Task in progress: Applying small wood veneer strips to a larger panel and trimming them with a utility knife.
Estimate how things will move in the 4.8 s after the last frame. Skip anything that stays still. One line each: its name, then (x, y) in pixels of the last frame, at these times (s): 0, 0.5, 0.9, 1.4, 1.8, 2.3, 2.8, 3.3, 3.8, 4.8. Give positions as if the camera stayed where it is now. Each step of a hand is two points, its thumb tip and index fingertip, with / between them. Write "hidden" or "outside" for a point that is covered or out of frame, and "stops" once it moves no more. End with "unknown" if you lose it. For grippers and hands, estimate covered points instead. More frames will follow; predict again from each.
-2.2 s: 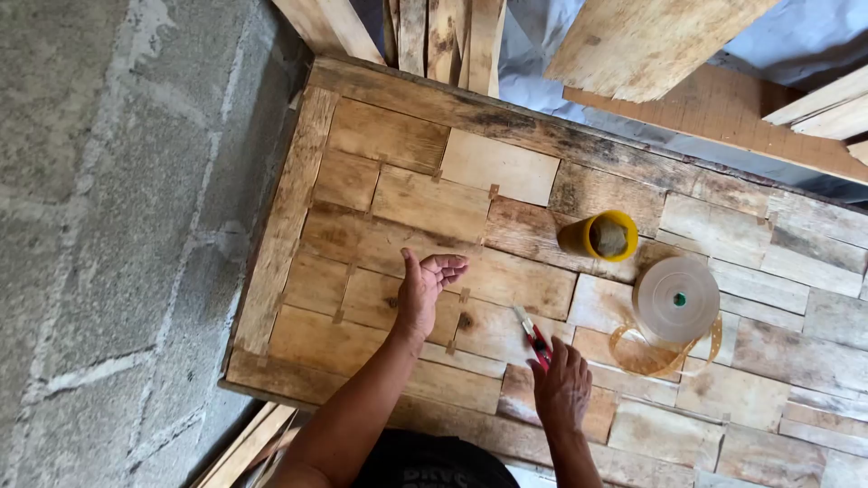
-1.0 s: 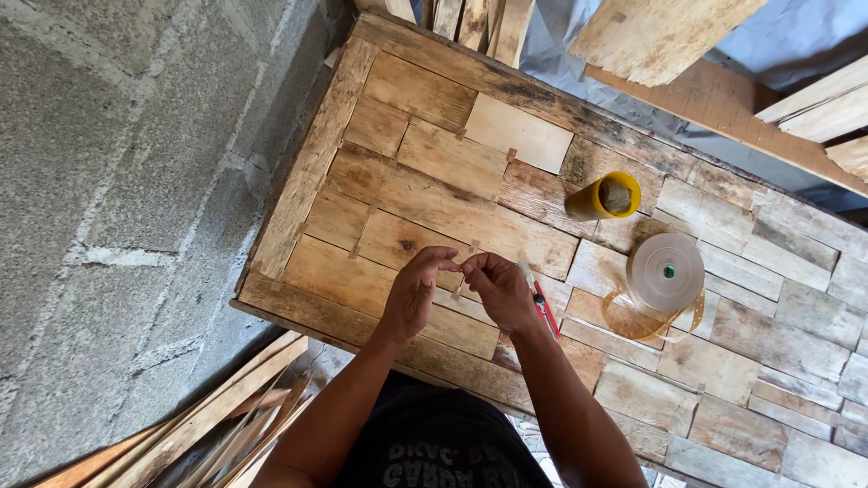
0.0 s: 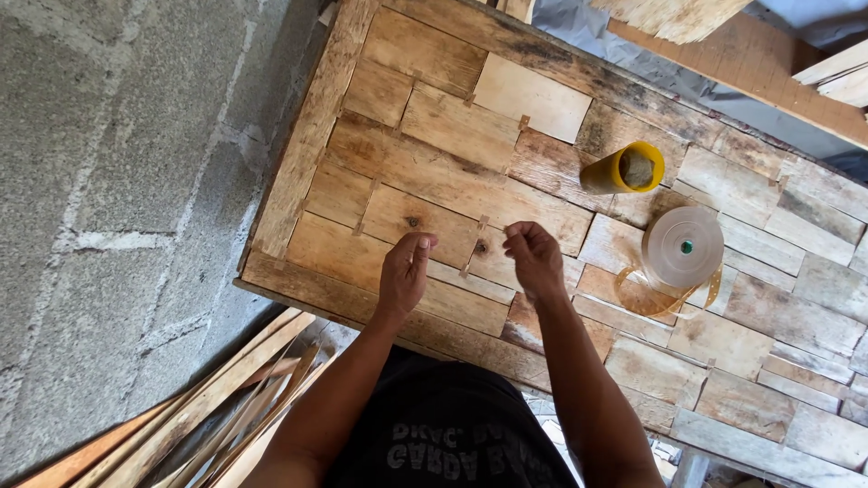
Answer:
small piece of brown tape: (500, 229) (563, 230) (519, 246) (484, 269) (458, 286) stops
left hand: (423, 239)/(434, 237) (377, 260)/(368, 236) (388, 274)/(370, 247) (448, 309)/(453, 288) (449, 310)/(449, 292) (449, 309)/(445, 300) (449, 310)/(448, 297) (448, 307)/(452, 290) stops
right hand: (510, 229)/(507, 232) (569, 228)/(567, 231) (518, 245)/(518, 248) (507, 278)/(506, 278) (468, 294)/(468, 294) (464, 286)/(464, 286) (464, 284)/(463, 286) (469, 284)/(463, 285) (469, 292)/(460, 286) (466, 290)/(455, 286)

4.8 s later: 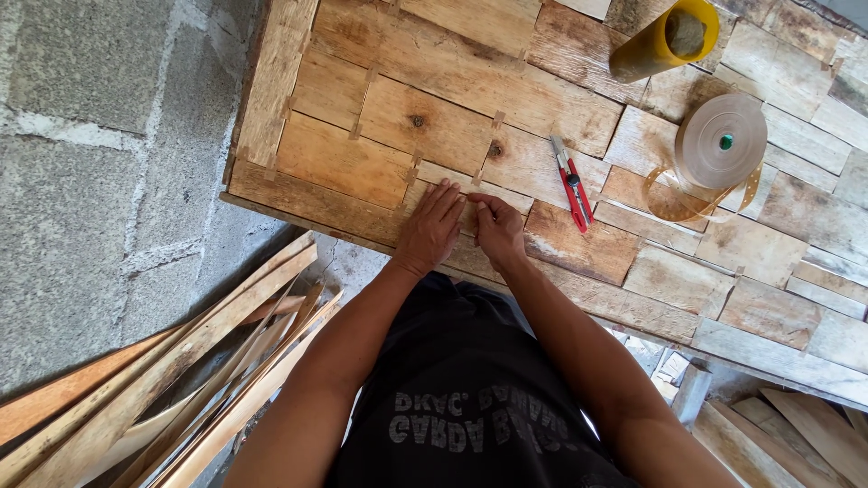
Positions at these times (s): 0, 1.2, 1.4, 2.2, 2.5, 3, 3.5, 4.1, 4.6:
red utility knife: (571, 183) (571, 183) (571, 183) (571, 183) (571, 183) (578, 185) (574, 179) (452, 152) (447, 142)
left hand: (457, 224)/(462, 196) (452, 222)/(460, 194) (452, 223)/(461, 195) (460, 218)/(442, 176) (463, 224)/(433, 175) (466, 246)/(448, 193) (393, 263)/(366, 209) (390, 264)/(380, 208) (387, 270)/(389, 208)
right hand: (479, 202)/(467, 199) (478, 215)/(471, 194) (485, 215)/(491, 182) (470, 150)/(464, 131) (472, 143)/(460, 135) (564, 202)/(585, 185) (574, 214)/(595, 201) (428, 164)/(438, 155) (425, 161)/(434, 155)

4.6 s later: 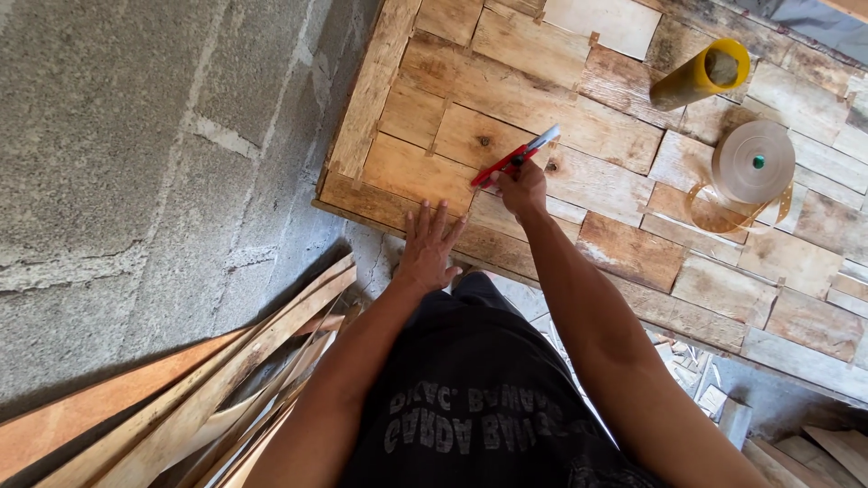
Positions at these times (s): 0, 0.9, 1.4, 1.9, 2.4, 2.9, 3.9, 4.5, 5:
red utility knife: (515, 157) (516, 158) (510, 163) (517, 157) (519, 145) (517, 140) (521, 141) (501, 188) (509, 191)
right hand: (493, 175)/(500, 169) (493, 180)/(500, 173) (495, 181)/(501, 173) (497, 173)/(505, 168) (502, 159)/(511, 153) (500, 158)/(507, 150) (503, 157)/(511, 151) (485, 207)/(494, 202) (487, 208)/(494, 204)

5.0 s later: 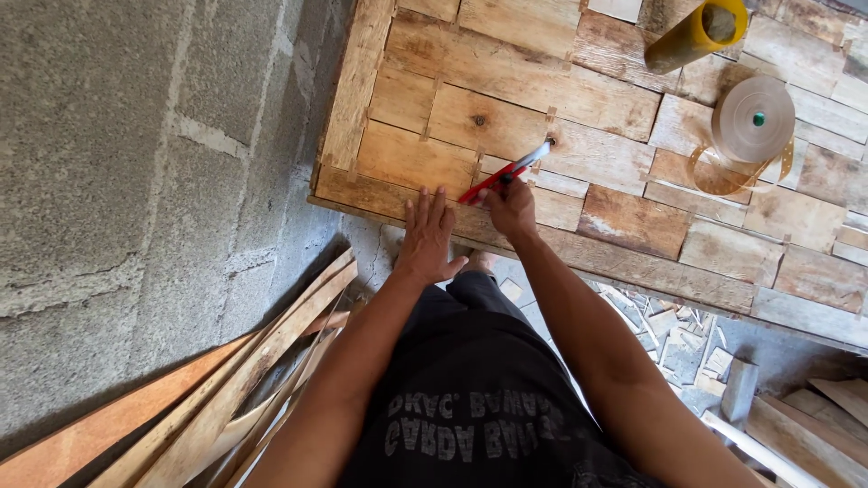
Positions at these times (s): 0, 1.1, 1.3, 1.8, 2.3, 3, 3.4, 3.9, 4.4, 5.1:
red utility knife: (506, 172) (386, 134) (390, 128) (376, 133) (352, 120) (361, 110) (341, 139) (410, 94) (407, 75) (402, 81)
left hand: (464, 259)/(447, 205) (393, 241)/(350, 191) (392, 242)/(349, 190) (391, 236)/(346, 188) (383, 229)/(347, 186) (379, 231)/(348, 191) (374, 234)/(344, 187) (386, 213)/(354, 193) (401, 211)/(365, 164) (402, 211)/(365, 165)
right hand: (484, 191)/(491, 186) (368, 156)/(373, 148) (371, 152)/(376, 143) (367, 151)/(373, 143) (343, 143)/(354, 135) (340, 137)/(356, 126) (335, 161)/(345, 151) (385, 114)/(398, 109) (384, 102)/(398, 93) (389, 103)/(404, 92)

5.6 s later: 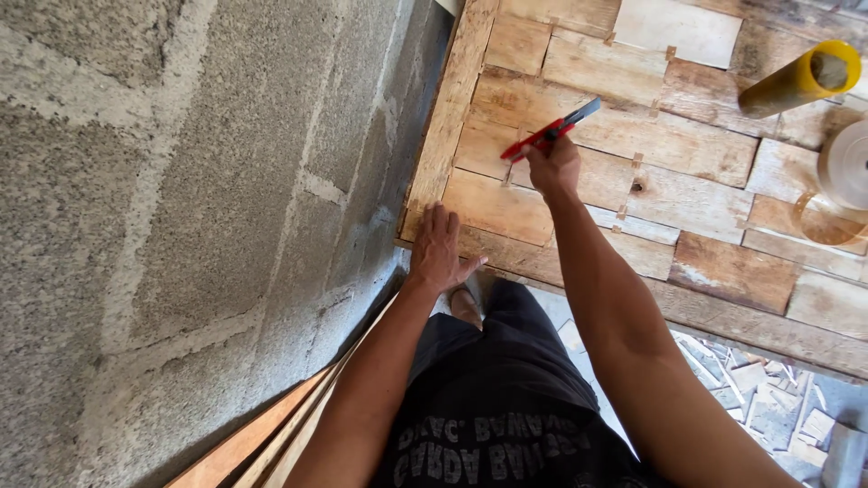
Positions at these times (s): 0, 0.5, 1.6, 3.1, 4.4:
red utility knife: (551, 131) (538, 155) (585, 103) (554, 94) (516, 66)
left hand: (485, 259)/(452, 211) (502, 256)/(479, 204) (525, 228)/(485, 207) (539, 217)/(515, 162) (500, 197)/(465, 142)
right hand: (523, 148)/(533, 142) (522, 174)/(533, 167) (560, 119)/(575, 112) (535, 116)/(548, 107) (493, 91)/(505, 81)

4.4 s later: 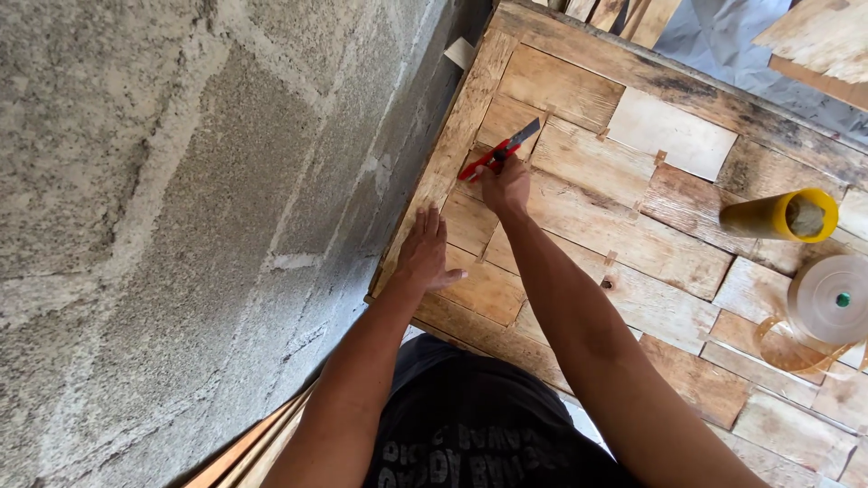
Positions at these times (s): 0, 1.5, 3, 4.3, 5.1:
red utility knife: (499, 150) (519, 102) (533, 92) (533, 48) outside
right hand: (473, 171)/(488, 162) (491, 125)/(504, 116) (509, 107)/(519, 98) (516, 78)/(525, 67) (546, 2)/(560, 1)

